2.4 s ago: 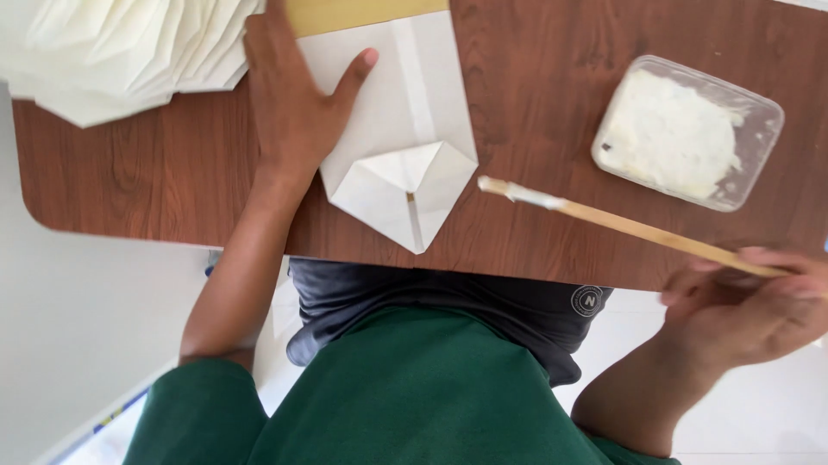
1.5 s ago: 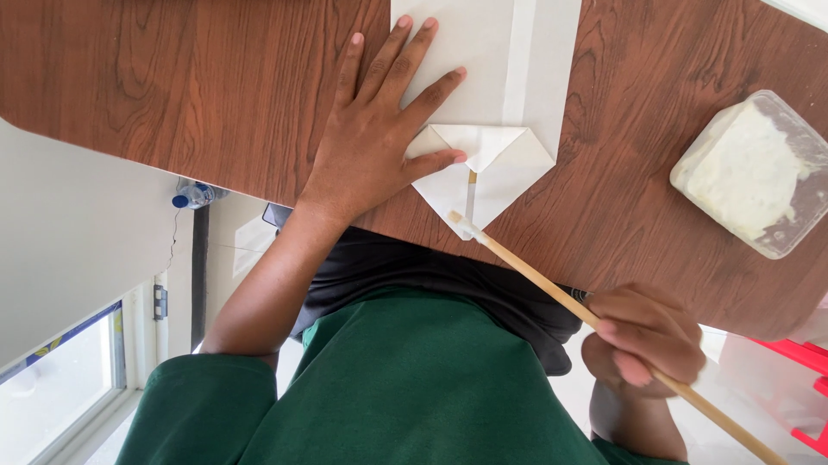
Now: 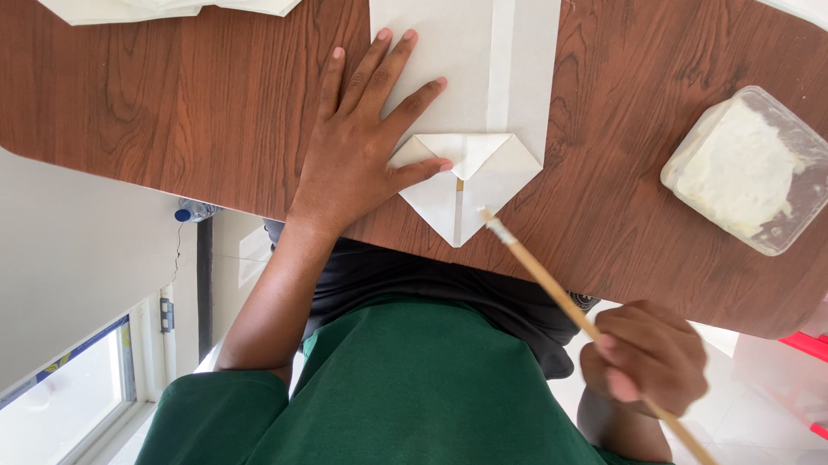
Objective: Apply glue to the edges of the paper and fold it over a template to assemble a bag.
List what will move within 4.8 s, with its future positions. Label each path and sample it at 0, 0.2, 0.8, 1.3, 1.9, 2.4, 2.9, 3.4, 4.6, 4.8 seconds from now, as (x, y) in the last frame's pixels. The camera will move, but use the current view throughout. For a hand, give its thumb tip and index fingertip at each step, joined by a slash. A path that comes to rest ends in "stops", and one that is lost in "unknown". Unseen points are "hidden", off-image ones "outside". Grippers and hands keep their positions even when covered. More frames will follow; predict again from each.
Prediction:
wooden glue brush: (589, 329) (617, 350) (597, 346) (638, 332) (640, 295) (627, 289) (656, 281) (827, 264) (768, 216) (768, 216)
white paper bag: (466, 103) (467, 105) (468, 105) (465, 105) (468, 104) (465, 102) (471, 97) (482, 98) (471, 88) (457, 102)
left hand: (457, 158)/(440, 82) (459, 160)/(442, 82) (455, 158)/(440, 83) (458, 156)/(441, 81) (458, 158)/(441, 81) (457, 156)/(439, 79) (461, 158)/(452, 88) (454, 215)/(485, 161) (445, 267)/(476, 164) (440, 265)/(474, 167)
right hand: (622, 392)/(605, 348) (644, 386)/(627, 352) (602, 382)/(596, 340) (650, 361)/(610, 331) (720, 308)/(668, 298) (712, 291)/(653, 282) (690, 256)/(640, 275) outside (527, 270)/(544, 275) (450, 268)/(459, 252)

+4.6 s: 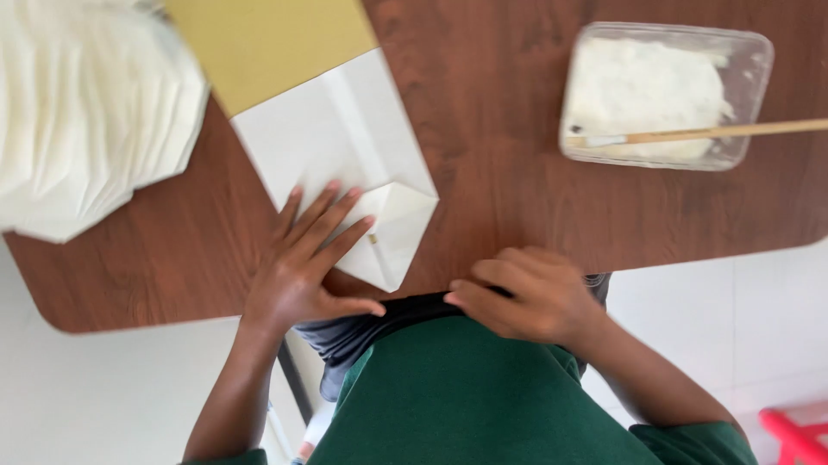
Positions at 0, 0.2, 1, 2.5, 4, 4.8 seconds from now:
white paper bag: (339, 158) (331, 175) (337, 201) (341, 196) (345, 186) (349, 188)
yellow cardboard template: (274, 45) (280, 75) (276, 109) (287, 104) (299, 114) (305, 106)
left hand: (393, 311)/(371, 217) (388, 310)/(367, 222) (386, 312)/(374, 240) (356, 283)/(345, 293) (362, 275)/(360, 259) (381, 298)/(370, 275)
right hand: (447, 295)/(464, 293) (397, 311)/(396, 295) (395, 301)/(398, 308) (399, 265)/(412, 261) (391, 251)/(406, 223) (417, 260)/(421, 264)

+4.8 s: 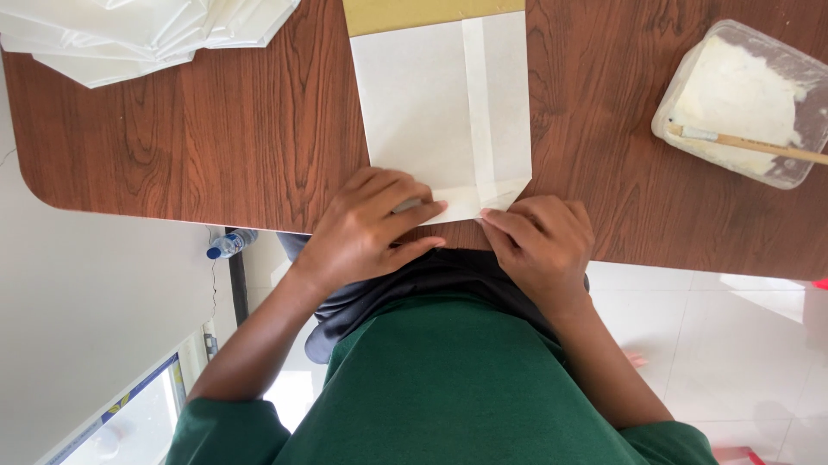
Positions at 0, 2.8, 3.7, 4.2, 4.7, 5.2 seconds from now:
yellow cardboard template: (433, 13) (159, 415) (495, 272) (495, 279) (499, 262) (502, 270)
left hand: (442, 239)/(442, 211) outside outside outside outside unknown
right hand: (484, 210)/(490, 213) outside (643, 242)/(608, 241) (632, 233)/(593, 240) (631, 226)/(597, 237) (647, 244)/(608, 245)

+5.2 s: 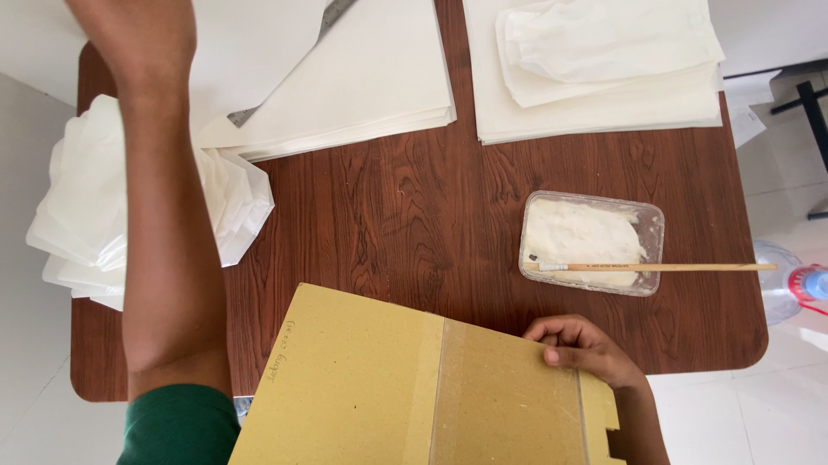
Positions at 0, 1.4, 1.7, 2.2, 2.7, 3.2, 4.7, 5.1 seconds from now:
yellow cardboard template: (433, 394) (539, 241) (404, 212) (385, 224) (387, 217) (392, 203) stops
white paper sheet: hidden (304, 339) (255, 330) (228, 336) (228, 336) (296, 319) (330, 309) (330, 297)
right hand: (542, 353)/(522, 356) (586, 333)/(581, 310) (473, 291)/(484, 265) (427, 358)/(422, 330) (427, 347)/(426, 322) (428, 336)/(427, 310) stops

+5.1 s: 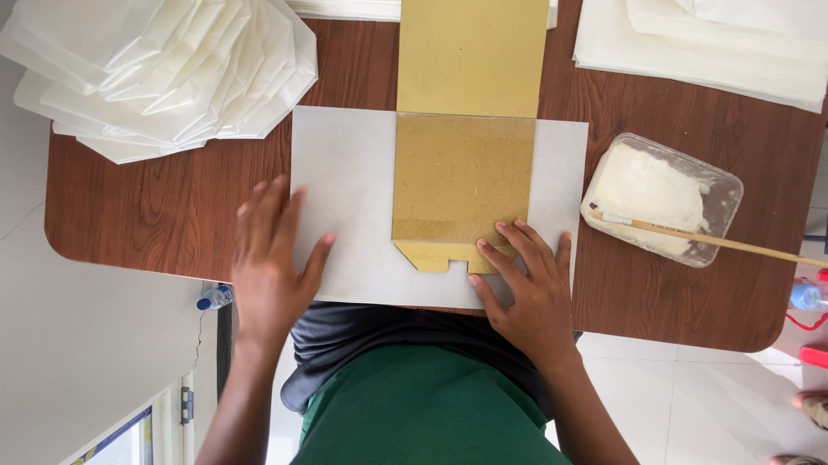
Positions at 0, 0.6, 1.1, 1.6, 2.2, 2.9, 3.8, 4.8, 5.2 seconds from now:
yellow cardboard template: (467, 123) (468, 126) (471, 85) stops
white paper sheet: (375, 207) (369, 211) (459, 206) (473, 216) (468, 217) (469, 217) (470, 220) (458, 219) (459, 218)
left hand: (336, 234)/(306, 196) (340, 285)/(337, 275) (465, 303)/(482, 284) (457, 258)/(470, 178) (438, 226)/(466, 183) (429, 189)/(452, 187) (448, 191)/(472, 155) (442, 192)/(474, 152) (480, 187)/(473, 147)
right hand: (471, 275)/(478, 247) (473, 273)/(481, 247) (482, 274)/(471, 245) (490, 274)/(487, 231) (511, 279)/(492, 237) (397, 365)/(377, 309) (531, 281)/(568, 261) (479, 300)/(478, 299) (516, 268)/(505, 260)

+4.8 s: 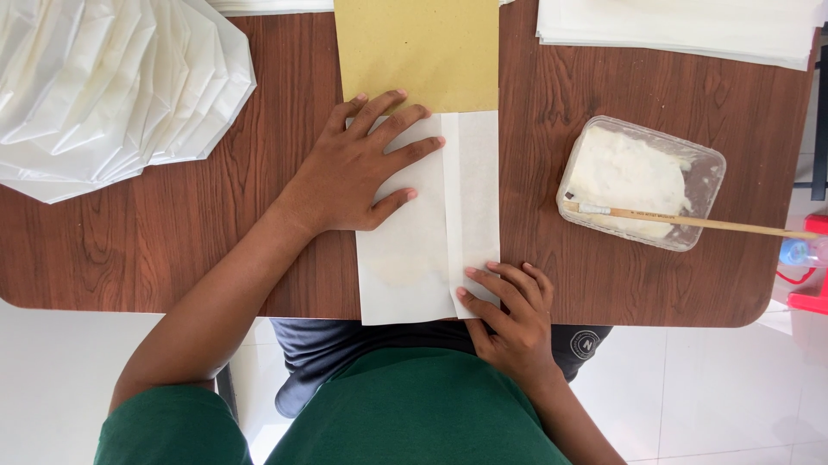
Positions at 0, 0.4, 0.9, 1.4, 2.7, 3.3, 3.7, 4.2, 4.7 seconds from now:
wooden glue brush: (692, 221) (692, 221) (692, 221) (692, 221) (692, 221) (692, 221) (712, 220) outside (811, 275)
left hand: (409, 192)/(439, 145) (447, 185)/(436, 141) (447, 189)/(459, 130) (449, 184)/(454, 126) (432, 184)/(435, 141) stops
right hand: (460, 301)/(459, 300) (491, 271)/(480, 262) (459, 218)/(464, 161) (445, 350)/(439, 276) (473, 307)/(500, 272) (638, 277)/(622, 273) (802, 228)/(753, 221) outside outside

